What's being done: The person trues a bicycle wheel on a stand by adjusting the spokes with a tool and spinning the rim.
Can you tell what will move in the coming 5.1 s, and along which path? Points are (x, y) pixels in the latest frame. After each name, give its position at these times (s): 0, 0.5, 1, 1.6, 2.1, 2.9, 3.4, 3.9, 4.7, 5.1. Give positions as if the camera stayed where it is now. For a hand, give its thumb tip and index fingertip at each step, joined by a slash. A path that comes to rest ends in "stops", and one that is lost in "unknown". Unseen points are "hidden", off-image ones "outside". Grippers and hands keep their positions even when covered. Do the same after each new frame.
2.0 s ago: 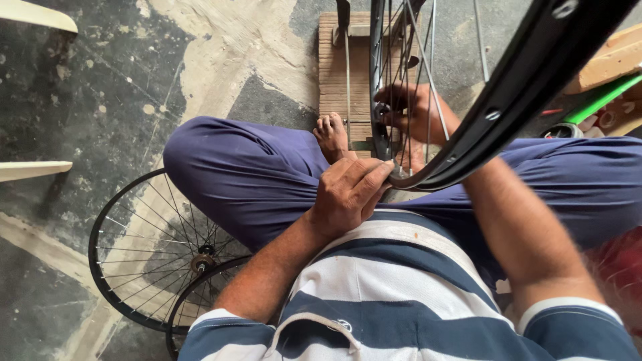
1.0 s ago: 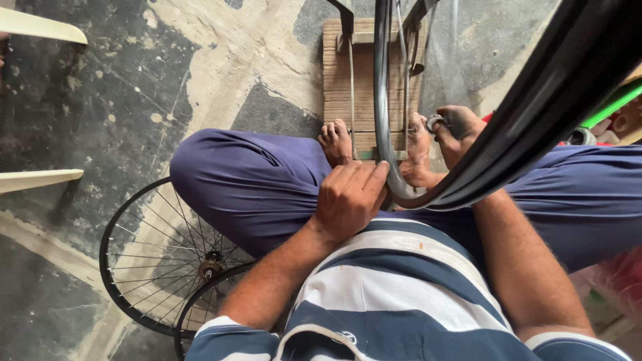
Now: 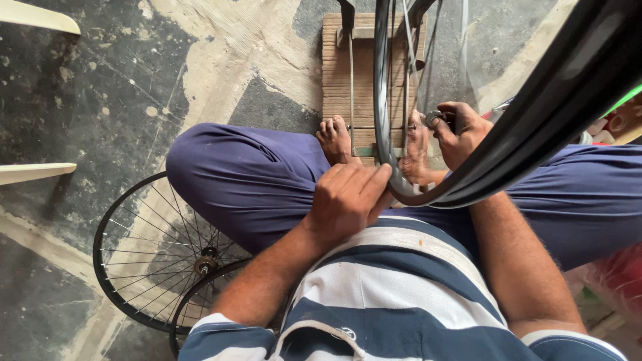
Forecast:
black spoked bicycle wheel: (481, 85) (484, 83) (489, 87) (490, 90) (498, 93) (488, 84) (486, 80) (481, 81) (489, 64) (493, 58)
small round metal spoke wrench: (434, 119) (429, 123) (416, 125) (416, 124) (419, 122) (423, 119) (423, 116) (426, 107) (399, 120) (403, 116)
left hand: (400, 188)/(391, 163) (381, 170)/(383, 150) (380, 175)/(373, 157) (379, 180)/(375, 153) (439, 41)/(437, 32) (385, 177)/(384, 159) (388, 177)/(386, 156) (387, 176)/(386, 156) (397, 92)/(396, 85) (406, 126)/(399, 109)
right hand: (435, 117)/(442, 105) (433, 125)/(426, 117) (420, 122)/(415, 123) (429, 114)/(415, 121) (420, 122)/(414, 121) (435, 103)/(421, 120) (437, 101)/(422, 117) (431, 105)/(427, 102) (402, 122)/(399, 108) (412, 137)/(417, 108)

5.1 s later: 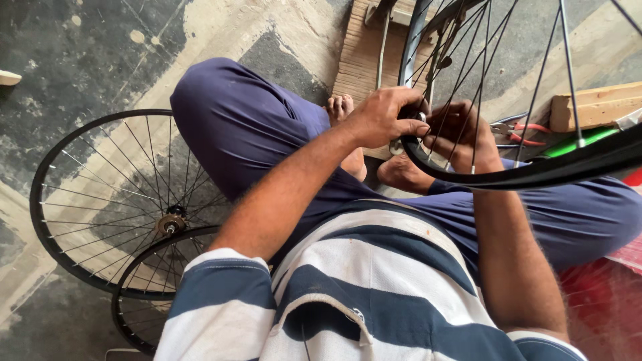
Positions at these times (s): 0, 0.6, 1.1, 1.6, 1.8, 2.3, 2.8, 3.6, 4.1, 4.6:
black spoked bicycle wheel: (522, 80) (535, 62) (552, 32) outside outside (527, 84) (520, 99) (526, 100) (520, 102) (519, 97)
small round metal spoke wrench: (421, 118) hidden hidden hidden hidden (445, 130) (452, 129) (450, 129) (448, 128) (444, 119)
left hand: (425, 128)/(418, 112) (431, 100)/(425, 86) (428, 104)/(428, 96) (415, 128)/(401, 113) (438, 104)/(422, 91) (406, 174)/(416, 152) (406, 173)/(411, 155) (409, 174)/(412, 156) (407, 171)/(411, 154) (417, 87)/(412, 82)
right hand: (426, 141)/(436, 114) (422, 120)/(422, 106) (418, 128)/(420, 129) (420, 134)/(418, 115) (406, 128)/(405, 114) (450, 131)/(462, 120) (458, 127)/(464, 127) (455, 132)/(451, 127) (451, 129)/(449, 129) (442, 122)/(444, 105)

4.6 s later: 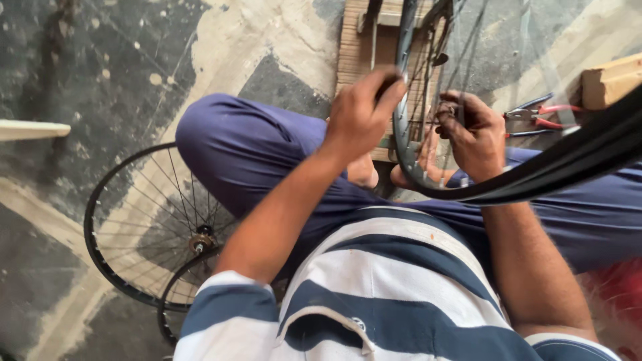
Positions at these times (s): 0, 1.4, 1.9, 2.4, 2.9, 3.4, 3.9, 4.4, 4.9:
black spoked bicycle wheel: (512, 85) (524, 55) (520, 52) (525, 36) (529, 68) (501, 85) (498, 85) (507, 87) (510, 85)
small round metal spoke wrench: (444, 112) hidden hidden hidden (426, 102) (448, 118) (448, 119) (427, 123) (428, 125)
left hand: (403, 88)/(400, 82) (421, 95)/(418, 84) (422, 99)/(424, 85) (409, 121)/(402, 102) (463, 207)/(451, 176) (389, 175)/(395, 155) (395, 177)/(399, 155) (397, 178)/(400, 156) (408, 184)/(400, 145)
right hand: (442, 116)/(443, 98) (420, 120)/(417, 105) (414, 118)/(416, 110) (417, 134)/(411, 108) (426, 104)/(437, 98) (454, 120)/(466, 109) (453, 122)/(452, 115) (427, 125)/(424, 125) (427, 124)/(422, 127)

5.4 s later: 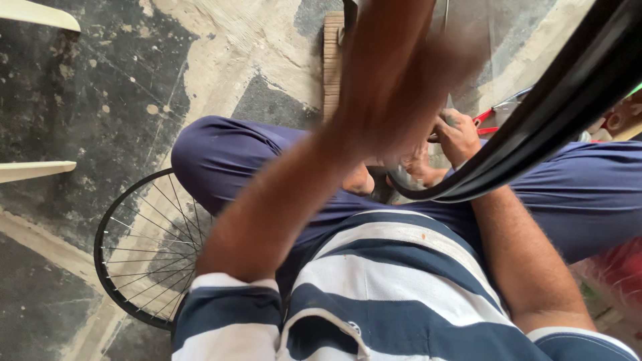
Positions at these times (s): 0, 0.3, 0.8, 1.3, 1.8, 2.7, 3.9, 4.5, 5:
black spoked bicycle wheel: (494, 84) (496, 86) (493, 85) (493, 88) (489, 86) (488, 84) outside outside outside
right hand: (430, 113)/(422, 117) (429, 110)/(421, 114) (423, 118)/(417, 118) (427, 110)/(417, 117) (420, 120)/(416, 121) (424, 112)/(417, 117) (408, 103)/(406, 93) (420, 117)/(417, 93) (408, 108)/(402, 95)

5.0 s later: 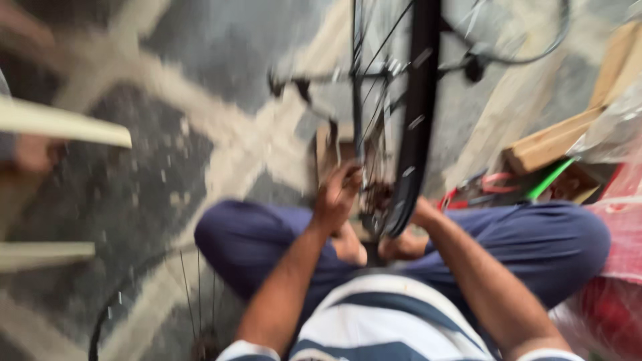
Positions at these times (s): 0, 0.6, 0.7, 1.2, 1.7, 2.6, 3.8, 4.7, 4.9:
black spoked bicycle wheel: (393, 85) (431, 144) (432, 146) (433, 130) (413, 134) (421, 161) (422, 165) (422, 161) (426, 157)
small round metal spoke wrench: hidden (380, 198) (377, 198) (376, 201) (374, 205) (398, 184) (399, 189) (391, 189) (378, 195)
left hand: (363, 177)/(359, 167) (378, 177)/(373, 170) (378, 180)/(374, 174) (376, 208)/(375, 198) (370, 200)/(365, 190) (366, 241)/(364, 223) (372, 235)/(369, 219) (368, 222)/(360, 207) (364, 176)/(358, 166)
right hand: (379, 201)/(372, 192) (383, 201)/(380, 191) (381, 200)/(379, 192) (392, 206)/(387, 193) (373, 209)/(375, 199) (397, 184)/(404, 179) (405, 188)/(406, 182) (397, 189)/(391, 177) (385, 194)/(379, 183)

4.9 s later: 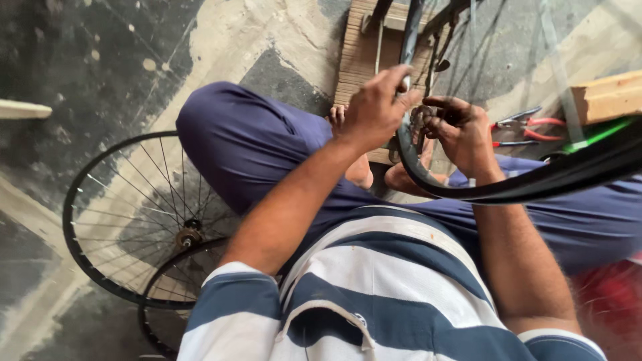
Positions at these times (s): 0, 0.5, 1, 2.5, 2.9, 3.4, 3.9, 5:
black spoked bicycle wheel: (517, 85) (519, 79) outside outside outside outside (565, 25) (516, 70)
small round metal spoke wrench: (421, 117) (421, 124) hidden hidden hidden hidden (448, 91) (457, 100)
left hand: (418, 91)/(412, 75) (420, 106)/(420, 96) (425, 105)/(425, 95) (440, 77)/(437, 71) (432, 97)/(438, 87) (420, 102)/(411, 79) (494, 165)/(479, 135) (406, 155)/(409, 135)
right hand: (431, 119)/(428, 103) (426, 129)/(423, 118) (416, 124)/(421, 114) (435, 104)/(430, 93) (426, 107)/(425, 95) (420, 95)/(410, 86) (443, 103)/(451, 79) (449, 108)/(460, 89)

